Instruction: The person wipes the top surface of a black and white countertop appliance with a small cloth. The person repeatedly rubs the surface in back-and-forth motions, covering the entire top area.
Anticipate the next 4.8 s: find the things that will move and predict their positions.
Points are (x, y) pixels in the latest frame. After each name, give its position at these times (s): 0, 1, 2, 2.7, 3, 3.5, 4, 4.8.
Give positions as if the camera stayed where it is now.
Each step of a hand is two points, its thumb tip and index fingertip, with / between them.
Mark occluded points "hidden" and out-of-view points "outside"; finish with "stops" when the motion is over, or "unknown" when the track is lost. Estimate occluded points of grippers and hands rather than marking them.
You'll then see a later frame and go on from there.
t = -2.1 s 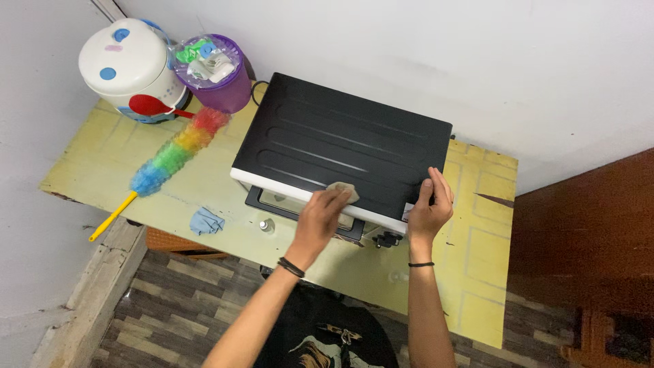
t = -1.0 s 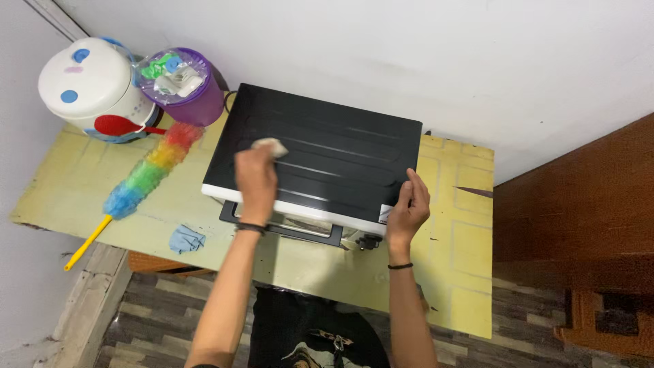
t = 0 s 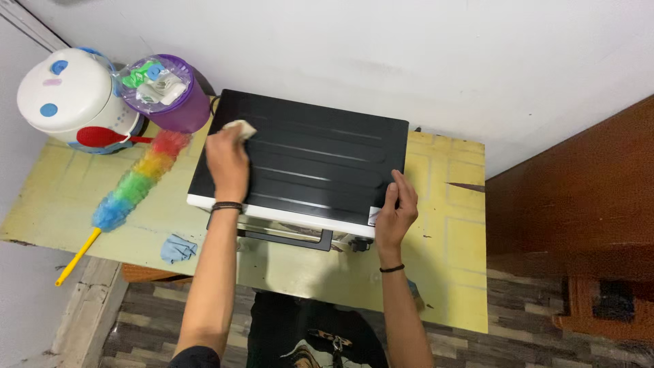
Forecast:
small beige cloth: (239, 131) (218, 154) (210, 145) (213, 140) (214, 116) (205, 160) (223, 102) (226, 113)
left hand: (238, 139)/(241, 125) (218, 167)/(219, 149) (210, 158)/(211, 143) (213, 147)/(215, 136) (211, 125)/(214, 111) (202, 173)/(205, 158) (223, 109)/(226, 97) (224, 115)/(229, 108)
right hand: (394, 185)/(395, 172) (393, 184)/(394, 174) (387, 182)/(390, 171) (388, 185)/(391, 175) (386, 185)/(391, 175) (383, 185)/(389, 174) stops

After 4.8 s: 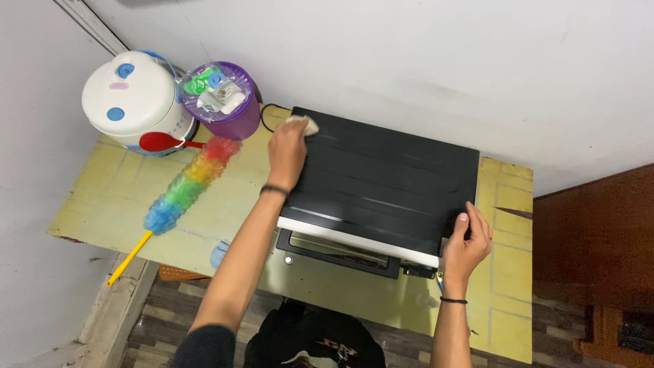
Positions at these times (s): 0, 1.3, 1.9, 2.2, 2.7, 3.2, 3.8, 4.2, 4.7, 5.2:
small beige cloth: (304, 126) (351, 136) (403, 133) (396, 135) (350, 115) (461, 144) (363, 119) (382, 148) (380, 176) (412, 173)
left hand: (302, 128)/(307, 120) (344, 142)/(353, 134) (402, 137)/(410, 128) (390, 136)/(398, 127) (351, 125)/(356, 111) (459, 150)/(468, 142) (360, 124)/(365, 112) (384, 152)/(385, 139) (371, 175)/(380, 168) (354, 163)/(360, 149)
right hand: (463, 215)/(468, 203) (466, 213)/(468, 203) (467, 211)/(467, 202) (469, 211)/(467, 202) (475, 212)/(472, 203) (494, 218)/(484, 205) (497, 218)/(490, 207) (474, 211)/(482, 203) (377, 184)/(389, 168) (413, 177)/(425, 169)

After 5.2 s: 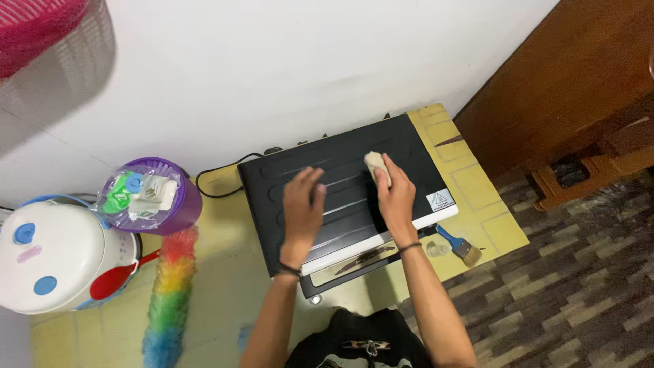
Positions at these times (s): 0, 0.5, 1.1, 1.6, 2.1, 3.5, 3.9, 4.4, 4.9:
small beige cloth: (376, 166) (329, 174) (322, 176) (414, 165) (372, 185) (412, 175) (416, 174) (406, 153) (366, 187)
left hand: (323, 187)/(320, 171) (299, 170)/(302, 159) (300, 170)/(301, 160) (302, 170)/(302, 161) (305, 171)/(303, 162) (326, 175)/(323, 165) (327, 175)/(326, 165) (333, 184)/(324, 162) (327, 180)/(320, 159)
right hand: (380, 170)/(385, 156) (322, 192)/(324, 169) (321, 190)/(319, 171) (415, 170)/(415, 160) (376, 195)/(376, 189) (409, 184)/(418, 171) (406, 183)/(417, 173) (406, 153)/(413, 152) (363, 196)/(368, 181)

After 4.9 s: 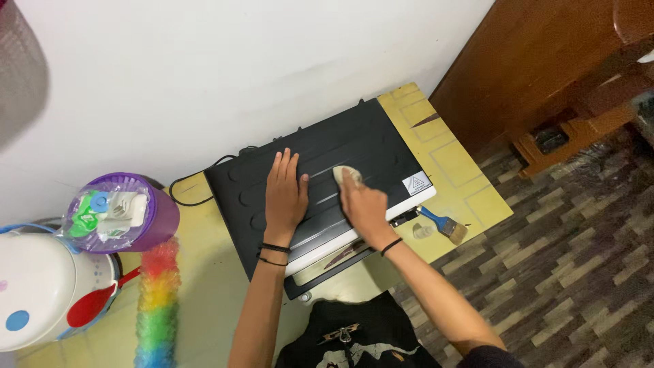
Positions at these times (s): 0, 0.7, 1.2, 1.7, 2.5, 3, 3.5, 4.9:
small beige cloth: (346, 176) (312, 172) (348, 147) (303, 170) (331, 165) (321, 175) (325, 187) (333, 182)
left hand: (305, 174)/(295, 154) (286, 169)/(286, 156) (284, 171)/(283, 159) (282, 169)/(281, 159) (310, 178)/(310, 166) (313, 179)/(317, 170) (308, 188)/(315, 168) (324, 188)/(326, 172)
right hand: (344, 185)/(347, 169) (309, 184)/(309, 169) (348, 154)/(352, 154) (303, 180)/(304, 169) (340, 168)/(329, 165) (330, 177)/(329, 154) (331, 186)/(336, 164) (347, 174)/(339, 165)

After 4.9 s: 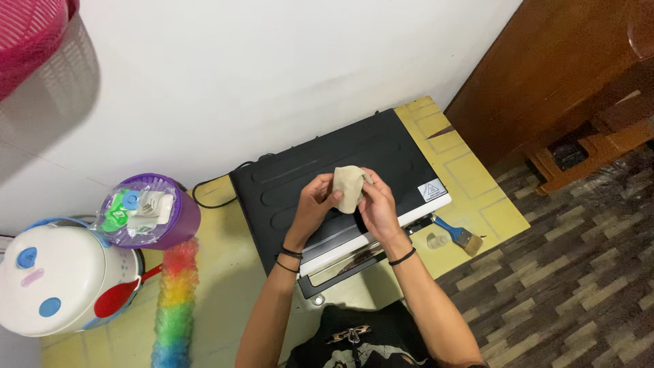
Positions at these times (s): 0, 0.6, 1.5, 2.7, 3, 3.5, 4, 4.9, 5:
small beige cloth: (348, 187) (336, 180) (321, 172) (355, 145) (387, 134) (303, 172) (371, 142) (423, 159) (413, 166)
left hand: (340, 192)/(343, 177) (336, 187)/(338, 175) (304, 175)/(302, 170) (294, 176)/(293, 172) (275, 177)/(280, 172) (242, 191)/(256, 175) (265, 182)/(275, 172) (284, 176)/(289, 171) (293, 173)/(296, 171)
right hand: (363, 180)/(355, 171) (345, 181)/(344, 161) (324, 181)/(319, 167) (357, 153)/(356, 144) (385, 141)/(387, 136) (305, 179)/(307, 174) (368, 148)/(371, 146) (426, 161)/(424, 151) (421, 173)/(418, 163)

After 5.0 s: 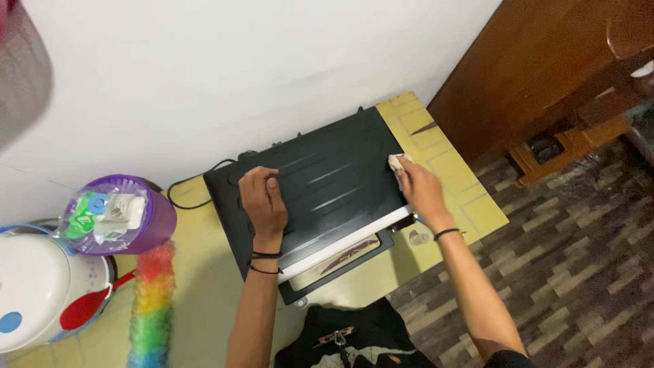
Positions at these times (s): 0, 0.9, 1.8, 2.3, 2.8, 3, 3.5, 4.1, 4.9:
small beige cloth: (398, 164) (338, 212) (311, 227) (344, 182) (412, 158) (409, 168) (425, 146) (404, 137) (386, 142)
left hand: (272, 177)/(276, 174) (285, 174)/(287, 172) (276, 178)/(282, 175) (281, 177)/(286, 174) (282, 176)/(287, 173) (286, 176)/(289, 174) (289, 171)/(289, 170) (297, 169)/(294, 168) (301, 172)/(294, 169)
right hand: (406, 170)/(403, 160) (339, 225)/(338, 215) (318, 241)/(316, 224) (342, 194)/(345, 186) (412, 161)/(414, 156) (408, 170)/(412, 170) (425, 144)/(430, 142) (406, 141)/(407, 131) (382, 147)/(384, 142)

